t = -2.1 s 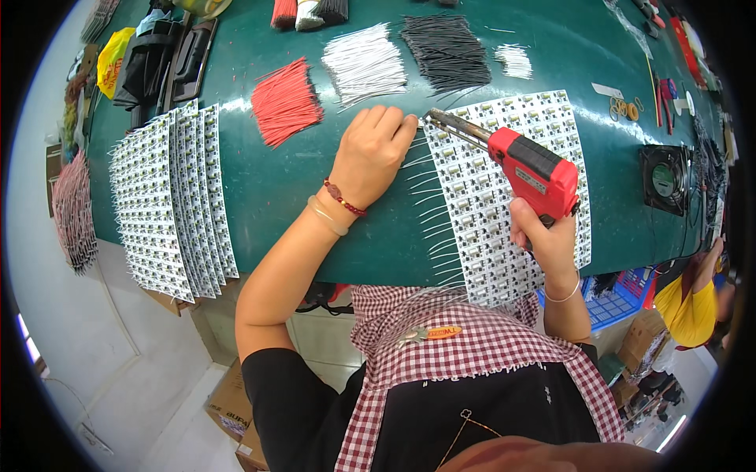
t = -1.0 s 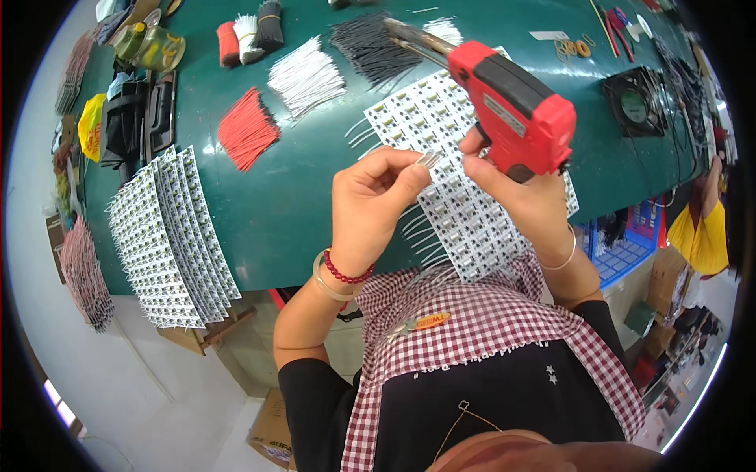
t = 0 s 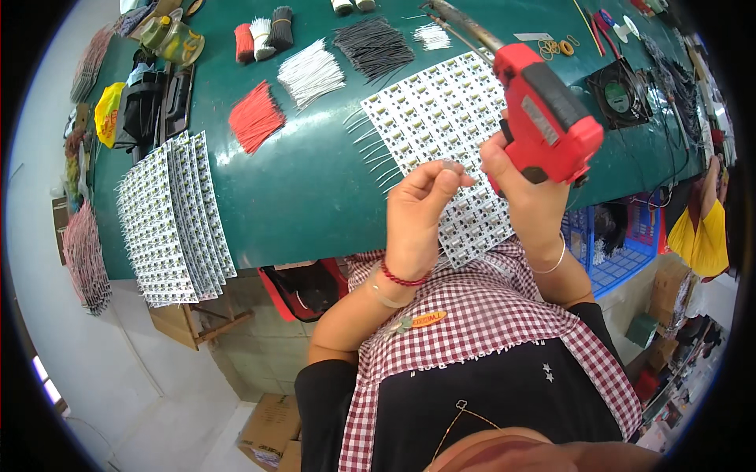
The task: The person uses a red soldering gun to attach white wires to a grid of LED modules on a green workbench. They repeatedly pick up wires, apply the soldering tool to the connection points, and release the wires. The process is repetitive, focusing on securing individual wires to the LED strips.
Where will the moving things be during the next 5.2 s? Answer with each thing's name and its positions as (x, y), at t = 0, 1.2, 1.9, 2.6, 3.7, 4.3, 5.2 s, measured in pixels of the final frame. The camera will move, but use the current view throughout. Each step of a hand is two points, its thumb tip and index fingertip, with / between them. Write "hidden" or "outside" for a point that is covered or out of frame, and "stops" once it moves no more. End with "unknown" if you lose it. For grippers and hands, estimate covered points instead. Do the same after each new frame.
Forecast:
red soldering gun: (541, 112) (467, 101) (462, 112) (505, 93) (491, 96) (495, 98) (487, 110)
left hand: (450, 173)/(458, 169) (346, 116)/(351, 107) (350, 120)/(355, 111) (347, 119)/(352, 111) (371, 106)/(377, 97) (364, 105)/(373, 95) (364, 111)/(374, 101)
right hand: (484, 152)/(491, 144) (455, 137)/(463, 141) (450, 145)/(456, 148) (499, 120)/(494, 126) (482, 125)/(485, 132) (488, 127)/(488, 136) (476, 137)/(478, 143)

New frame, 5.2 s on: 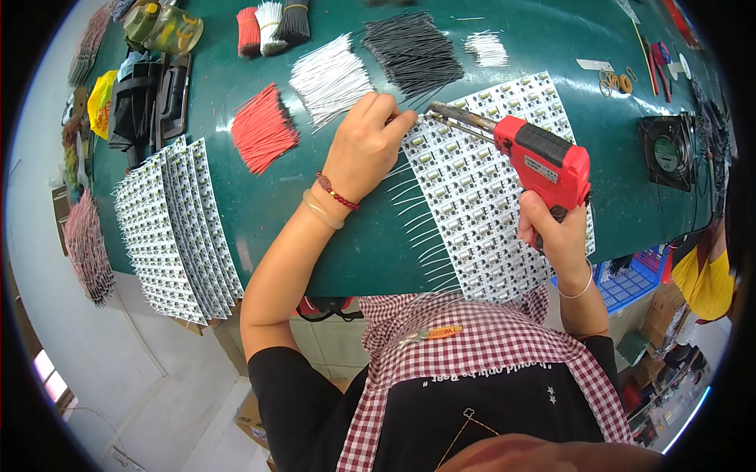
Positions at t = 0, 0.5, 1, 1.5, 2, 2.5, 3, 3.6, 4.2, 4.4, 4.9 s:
left hand: (395, 129)/(407, 120) (395, 123)/(410, 117) (394, 122)/(410, 115) (397, 123)/(410, 116) (395, 126)/(411, 117) (378, 124)/(393, 111) (404, 140)/(417, 128) (410, 138)/(417, 128) (406, 139)/(415, 131) (406, 140)/(416, 132) (408, 143)/(414, 137)

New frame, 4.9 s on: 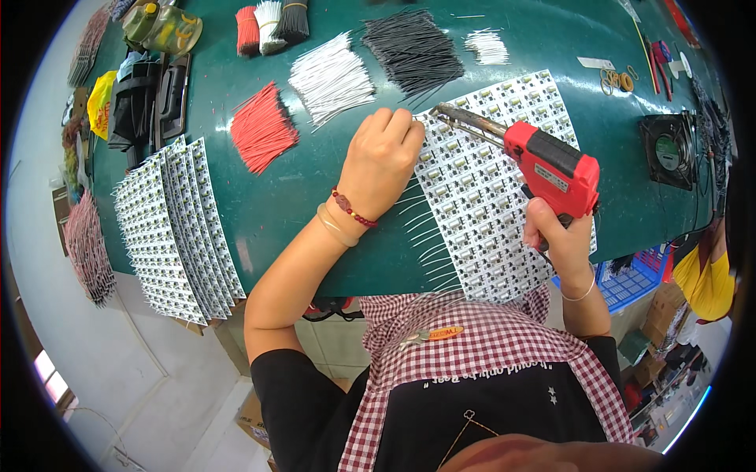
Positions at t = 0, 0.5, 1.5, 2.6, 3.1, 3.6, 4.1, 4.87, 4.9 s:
red soldering gun: (549, 166) (543, 169) (563, 163) (616, 173) (715, 255) (703, 244) (660, 237) (618, 193) (621, 185)
small bunch of short white wires: hidden hidden hidden hidden hidden (379, 160) (610, 289) (571, 257) (571, 254)
left hand: (408, 141)/(413, 135) (408, 137)/(415, 130) (410, 137)/(415, 130) (409, 139)/(417, 130) (393, 144)/(405, 135) (372, 170)/(382, 159) (608, 287)/(613, 287) (575, 250)/(578, 251) (575, 245)/(578, 248)
right hand: (527, 201)/(527, 199) (527, 198)/(526, 205) (543, 197)/(539, 193) (599, 203)/(585, 178) (702, 252)/(702, 229) (698, 243)/(694, 223) (660, 258)/(648, 208) (500, 255)/(498, 258) (506, 250)/(504, 252)

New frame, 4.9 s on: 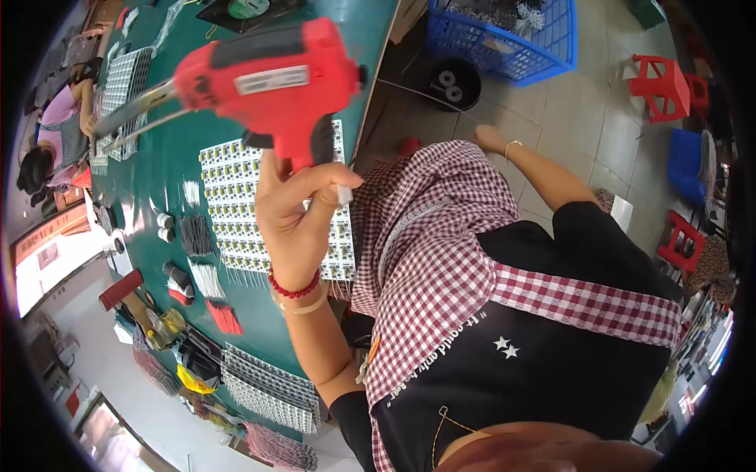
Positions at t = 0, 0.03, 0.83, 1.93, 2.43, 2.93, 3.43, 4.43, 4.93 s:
red soldering gun: (269, 87) (254, 87) (186, 114) (159, 196) (150, 166) (122, 212) (261, 141) (199, 164) (218, 220)
small bunch of short white wires: (344, 195) (337, 195) (288, 200) hidden (254, 234) (224, 277) (333, 220) (226, 278) hidden
thin silver solder wire: (425, 96) (423, 94) (404, 84) (447, 124) (481, 103) (467, 132) hidden hidden hidden
left hand: (342, 178)/(345, 174) (333, 180)/(336, 176) (296, 179)/(299, 178) (303, 221)/(295, 237) (266, 211)/(274, 222) (235, 238)/(243, 255) (326, 220)/(328, 209) (230, 283)/(226, 283) (232, 269)/(226, 268)
right hand: (476, 133)/(479, 135) (471, 125)/(474, 127) (588, 161)/(587, 159) (467, 116)/(471, 119) (539, 117)/(545, 119) (704, 139)/(706, 141) (546, 139)/(545, 146) (204, 170)/(220, 179) (237, 247)/(243, 232)

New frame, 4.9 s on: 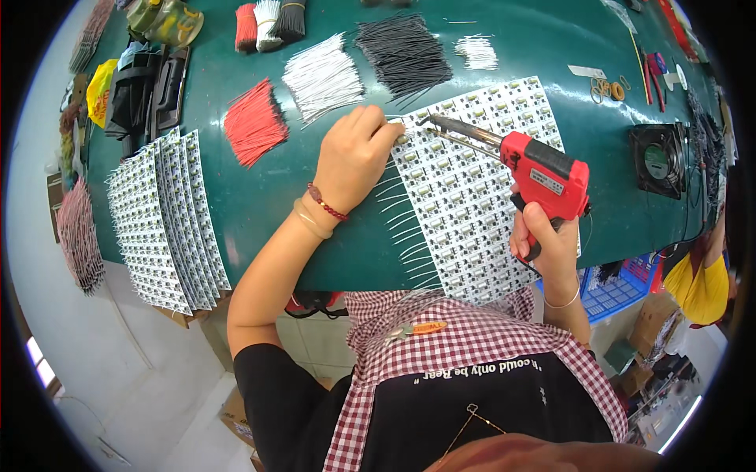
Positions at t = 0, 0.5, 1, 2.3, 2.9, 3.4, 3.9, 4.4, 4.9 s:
red soldering gun: (542, 176) (536, 192) (531, 196) (535, 198) (531, 203) (539, 199) (544, 200) (529, 201) (531, 201)
left hand: (392, 137)/(399, 132) (391, 139)/(403, 133) (393, 142)/(405, 132) (399, 152)/(410, 141) (403, 157)/(413, 144) stops
right hand: (529, 204)/(516, 190) (510, 219)/(511, 217) (502, 226)/(507, 213) (511, 229)/(510, 233) (510, 229)/(507, 221) (516, 226)/(515, 219) (514, 231)/(516, 220) (508, 225)/(509, 223) (513, 224)/(512, 220)

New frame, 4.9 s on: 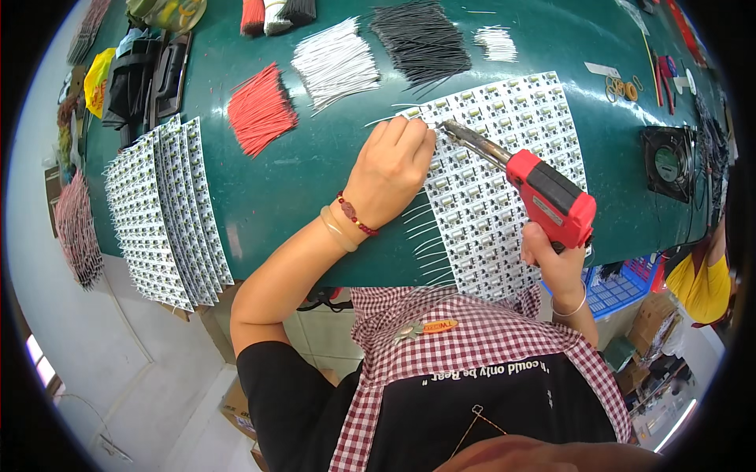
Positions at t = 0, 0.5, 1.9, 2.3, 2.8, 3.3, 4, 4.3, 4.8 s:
red soldering gun: (548, 199) (573, 197) (545, 216) (545, 215) (557, 209) (559, 213) (554, 213) (573, 210) (579, 214)
right hand: (529, 222)/(528, 218) (547, 225)/(544, 218) (514, 247)/(523, 227) (515, 248)/(523, 229) (530, 238)/(533, 234) (529, 239)/(531, 236) (529, 238)/(530, 225) (545, 239)/(542, 227) (559, 245)/(548, 223)

